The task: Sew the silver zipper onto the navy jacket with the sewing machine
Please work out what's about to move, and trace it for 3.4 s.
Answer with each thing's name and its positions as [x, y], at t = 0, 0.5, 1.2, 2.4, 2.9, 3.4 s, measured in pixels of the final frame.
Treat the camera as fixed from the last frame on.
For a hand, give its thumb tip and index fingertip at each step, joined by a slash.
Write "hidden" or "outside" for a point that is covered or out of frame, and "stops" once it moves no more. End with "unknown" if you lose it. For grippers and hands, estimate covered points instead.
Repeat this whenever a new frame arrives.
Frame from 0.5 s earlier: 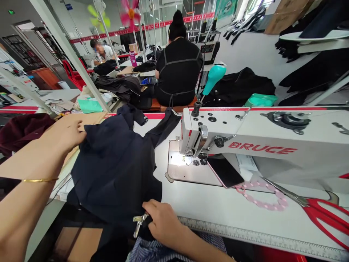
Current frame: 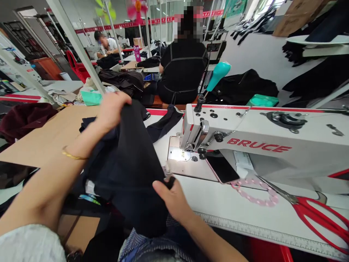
navy jacket: [128, 164] [131, 164] [126, 151] [133, 157] [146, 146] [149, 142]
silver zipper on black tape: [169, 180] [199, 224] [157, 181] [180, 188] [178, 178] [185, 175]
left hand: [127, 108]/[132, 108] [114, 163]/[117, 157] [139, 172]/[137, 173] [160, 147]/[163, 150] unknown
right hand: [154, 184]/[151, 172] [190, 215]/[184, 201] [159, 177]/[154, 168] [174, 171]/[170, 164] [179, 170]/[179, 170] [182, 167]/[181, 165]

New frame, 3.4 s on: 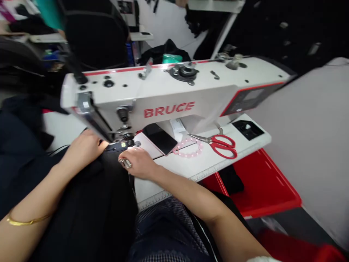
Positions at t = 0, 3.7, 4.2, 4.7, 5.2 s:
navy jacket: [49, 156] [10, 207] stops
silver zipper on black tape: [129, 169] [83, 227] [103, 216] [122, 219] [126, 221]
left hand: [112, 140]/[108, 142] [61, 206]/[74, 193] [90, 197]/[92, 191] [105, 220]/[112, 215] [118, 229]/[123, 213]

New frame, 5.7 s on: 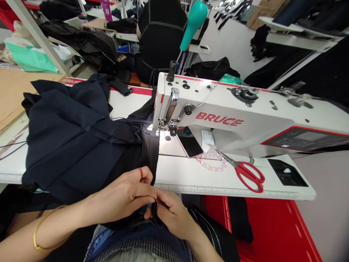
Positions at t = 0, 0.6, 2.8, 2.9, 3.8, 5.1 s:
navy jacket: [87, 138] [87, 138] [101, 127] [99, 128] [102, 131] [100, 129]
silver zipper on black tape: [154, 207] [147, 192] [158, 163] [157, 164] [158, 162] [159, 160]
left hand: [151, 196]/[153, 206] [143, 164]/[140, 170] unknown
right hand: [153, 202]/[141, 192] [159, 192]/[148, 191] [163, 146]/[158, 145] [162, 145]/[157, 145] [160, 143]/[156, 145] [169, 134]/[162, 138]

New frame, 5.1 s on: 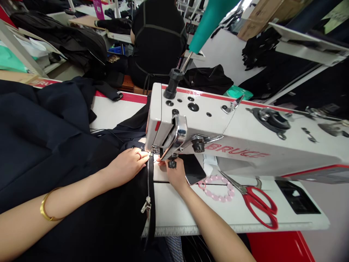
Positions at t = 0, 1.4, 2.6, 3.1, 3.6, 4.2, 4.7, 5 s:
navy jacket: [71, 153] [65, 161] [52, 169] [56, 170] [49, 183] [55, 173] [56, 179] [63, 173]
silver zipper on black tape: [151, 193] [149, 193] [145, 201] [147, 193] [149, 199] [147, 192] [147, 218] [142, 215]
left hand: [145, 163]/[146, 162] [143, 189]/[147, 176] [140, 168]/[139, 170] [144, 151]/[142, 151] [144, 184]/[140, 185] [145, 155]/[143, 152] [138, 158]/[136, 149] [81, 195]/[81, 178]
right hand: [164, 155]/[156, 160] [151, 178]/[147, 178] [142, 205]/[137, 195] [143, 205]/[140, 194] [148, 207]/[144, 198] [142, 208]/[139, 198] outside/[145, 247] outside/[126, 255]

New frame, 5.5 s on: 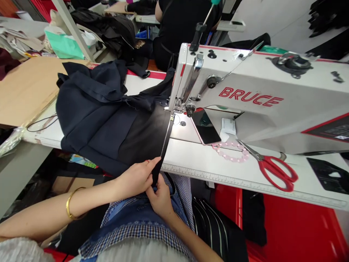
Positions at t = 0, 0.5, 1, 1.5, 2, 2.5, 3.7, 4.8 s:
navy jacket: [112, 120] [112, 122] [113, 121] [113, 119] [111, 117] [112, 114] [116, 113] [117, 111]
silver zipper on black tape: [164, 151] [155, 154] [158, 155] [160, 158] [163, 157] [166, 150] [170, 144] [170, 145]
left hand: [152, 174]/[161, 161] [136, 176]/[141, 177] [144, 184]/[148, 169] [144, 183]/[152, 177] [128, 141]/[126, 123] [165, 136]/[170, 124] [161, 158]/[166, 148] [163, 148]/[165, 128]
right hand: [147, 184]/[147, 175] [147, 176]/[142, 170] [147, 187]/[135, 177] [162, 174]/[156, 166] [165, 176]/[154, 171] [164, 176]/[155, 171] [172, 168]/[163, 161] [169, 167]/[163, 162]

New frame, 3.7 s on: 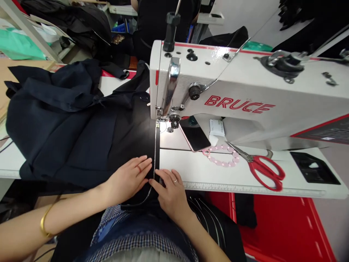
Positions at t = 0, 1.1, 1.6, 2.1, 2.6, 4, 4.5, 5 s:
navy jacket: [85, 131] [86, 128] [88, 125] [91, 123] [90, 118] [100, 130] [85, 136] [81, 134]
silver zipper on black tape: [156, 156] [157, 158] [157, 157] [157, 152] [159, 148] stops
left hand: [148, 175]/[153, 162] [149, 163]/[149, 138] [149, 165]/[152, 142] [149, 156]/[154, 135] [148, 165]/[154, 162] unknown
right hand: [160, 185]/[150, 179] [157, 184]/[150, 180] [158, 185]/[151, 180] [157, 174]/[151, 171] [163, 168]/[155, 165] [161, 167]/[151, 160] [164, 169]/[150, 160] [159, 171]/[149, 161]

